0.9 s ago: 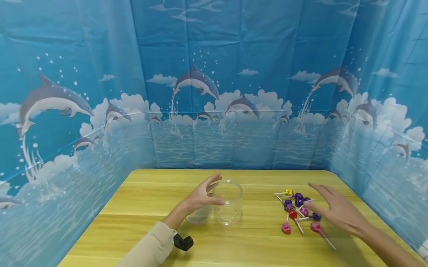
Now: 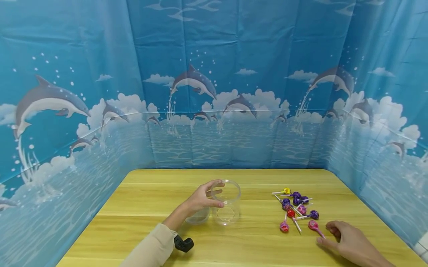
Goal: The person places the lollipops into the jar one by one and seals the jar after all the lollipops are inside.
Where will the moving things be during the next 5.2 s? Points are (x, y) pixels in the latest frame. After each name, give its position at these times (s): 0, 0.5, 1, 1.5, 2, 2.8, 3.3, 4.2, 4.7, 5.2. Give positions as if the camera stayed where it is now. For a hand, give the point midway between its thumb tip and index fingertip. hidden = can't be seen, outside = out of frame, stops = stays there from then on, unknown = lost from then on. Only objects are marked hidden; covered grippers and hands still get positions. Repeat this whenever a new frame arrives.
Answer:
pink lollipop: (314, 225) (313, 225) (314, 223) (313, 210) (295, 188) (261, 173) (243, 174) (220, 189) (216, 196) hidden
right hand: (329, 232) (330, 236) (331, 229) (329, 215) (311, 192) (279, 175) (259, 174) (234, 186) (225, 192) (224, 192)

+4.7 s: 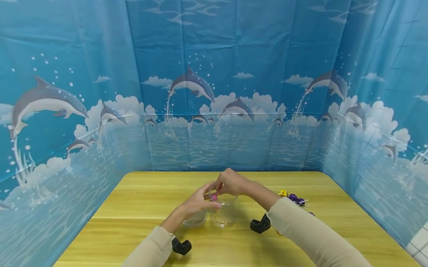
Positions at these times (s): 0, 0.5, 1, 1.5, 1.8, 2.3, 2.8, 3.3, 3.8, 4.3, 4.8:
right hand: (223, 194) (222, 194) (225, 188) (235, 184) (244, 182) (260, 184) (279, 192) (294, 205) (302, 220) (299, 230) (303, 227)

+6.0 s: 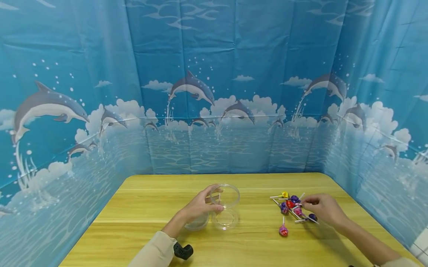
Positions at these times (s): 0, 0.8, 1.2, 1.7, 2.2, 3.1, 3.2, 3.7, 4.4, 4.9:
red lollipop: (290, 204) (275, 190) (260, 183) (242, 179) (226, 185) (215, 202) (214, 202) (219, 216) stops
right hand: (307, 203) (292, 188) (278, 181) (259, 176) (241, 180) (224, 196) (223, 197) (221, 197) (227, 189) (238, 186)

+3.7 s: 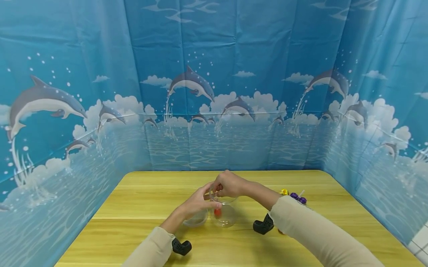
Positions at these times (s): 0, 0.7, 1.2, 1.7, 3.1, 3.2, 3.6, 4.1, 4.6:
right hand: (220, 195) (227, 187) (237, 184) (248, 184) (295, 202) (298, 204) (313, 212) (319, 218) (319, 214)

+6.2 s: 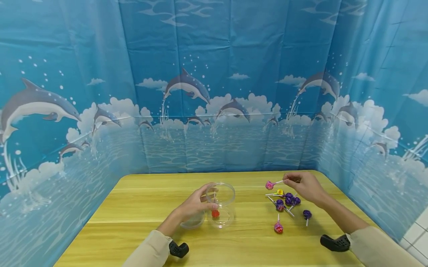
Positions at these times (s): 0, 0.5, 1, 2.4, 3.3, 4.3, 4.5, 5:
pink lollipop: (270, 185) (257, 182) (245, 180) (213, 202) (212, 213) stops
right hand: (290, 181) (276, 176) (264, 174) (220, 194) (218, 195) (238, 183) (243, 183) (265, 183)

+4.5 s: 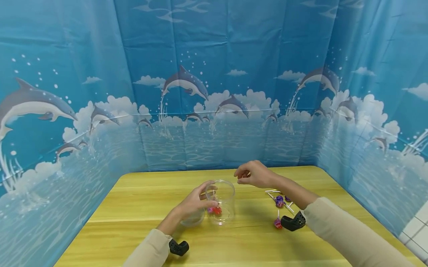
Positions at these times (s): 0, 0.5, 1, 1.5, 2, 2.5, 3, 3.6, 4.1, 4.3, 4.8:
purple lollipop: (307, 210) (307, 210) (307, 210) (307, 210) (307, 210) (307, 211) (304, 205) (303, 204) (303, 197) (299, 194) (288, 188)
right hand: (242, 180) (263, 180) (282, 187) (300, 199) (312, 213) (312, 218) (320, 217) (320, 211) (321, 203) (318, 200) (308, 191)

